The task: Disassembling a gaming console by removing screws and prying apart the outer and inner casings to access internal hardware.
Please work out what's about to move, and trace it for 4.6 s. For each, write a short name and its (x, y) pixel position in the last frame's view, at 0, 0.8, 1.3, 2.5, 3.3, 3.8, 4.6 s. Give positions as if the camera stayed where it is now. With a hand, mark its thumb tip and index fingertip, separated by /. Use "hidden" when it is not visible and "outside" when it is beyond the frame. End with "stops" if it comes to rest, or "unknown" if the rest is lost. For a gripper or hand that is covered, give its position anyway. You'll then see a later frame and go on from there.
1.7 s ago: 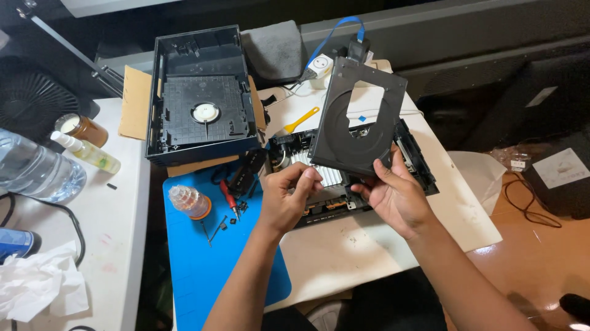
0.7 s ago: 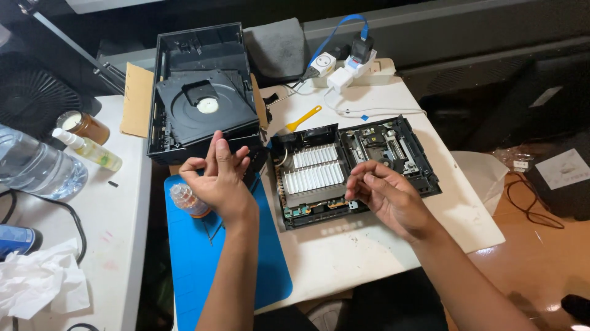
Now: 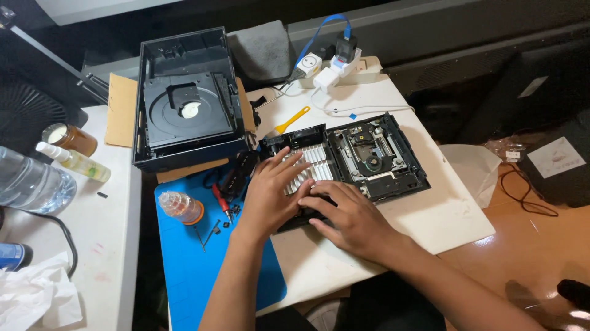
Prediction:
left hand: (310, 181)/(310, 165) (275, 161)/(272, 156) (269, 158)/(270, 158) (272, 162)/(263, 152) (270, 163)/(257, 148) (271, 163)/(258, 142) (277, 165)/(275, 149)
right hand: (310, 220)/(302, 201) (319, 190)/(318, 163) (312, 180)/(312, 158) (276, 144)/(267, 137) (276, 142)/(269, 133) (279, 146)/(268, 136) (337, 83)/(314, 91)

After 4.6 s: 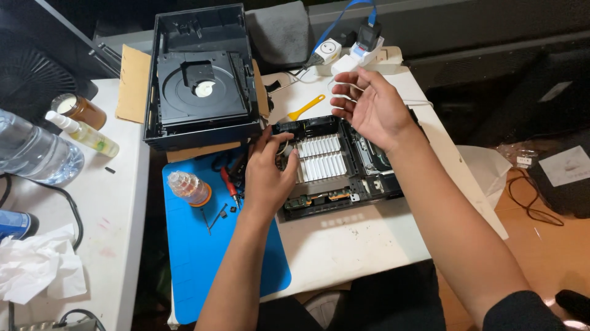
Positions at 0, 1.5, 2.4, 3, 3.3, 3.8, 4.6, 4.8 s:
small black cooling fan: (319, 127) (319, 127) (319, 127) (319, 127) (319, 127) (320, 118) (314, 143) (314, 142)
left hand: (293, 151)/(292, 135) (323, 161)/(325, 156) (320, 158)/(326, 154) (288, 151)/(294, 138) (275, 147)/(281, 136) (281, 149)/(284, 134) (308, 152)/(296, 131) (307, 150)/(294, 130)
right hand: (362, 70)/(336, 77) (326, 160)/(325, 132) (325, 154)/(327, 148) (348, 105)/(343, 103) (326, 114)/(325, 101) (324, 116)/(319, 103) (327, 147)/(326, 142) (326, 156)/(330, 129)

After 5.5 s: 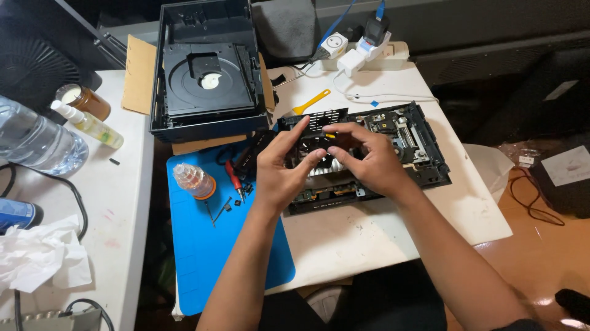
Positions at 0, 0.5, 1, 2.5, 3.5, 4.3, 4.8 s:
small black cooling fan: (318, 150) (315, 144) (247, 171) (247, 203) (222, 229) stops
left hand: (324, 149)/(307, 116) (314, 146)/(305, 116) (252, 166)/(243, 154) (260, 214)/(248, 162) (233, 249)/(195, 199) (319, 189)/(315, 160) (325, 159)/(321, 143)
right hand: (331, 149)/(326, 130) (335, 141)/(332, 126) (325, 156)/(328, 165) (326, 157)/(345, 170) (325, 162)/(342, 174) (371, 117)/(352, 133) (385, 109)/(371, 111)

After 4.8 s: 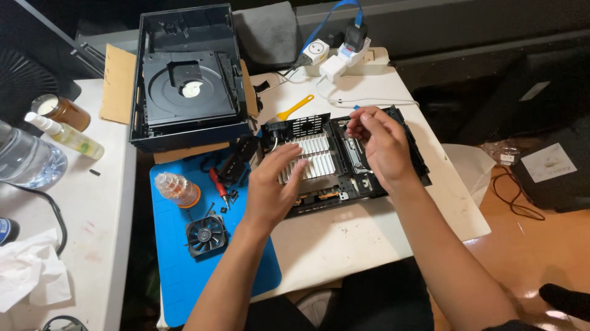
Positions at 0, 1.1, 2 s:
left hand: (307, 164)/(303, 149) (266, 150)/(267, 146) (272, 155)/(267, 158)
right hand: (364, 115)/(351, 116) (272, 125)/(266, 115) (303, 127)/(289, 119)

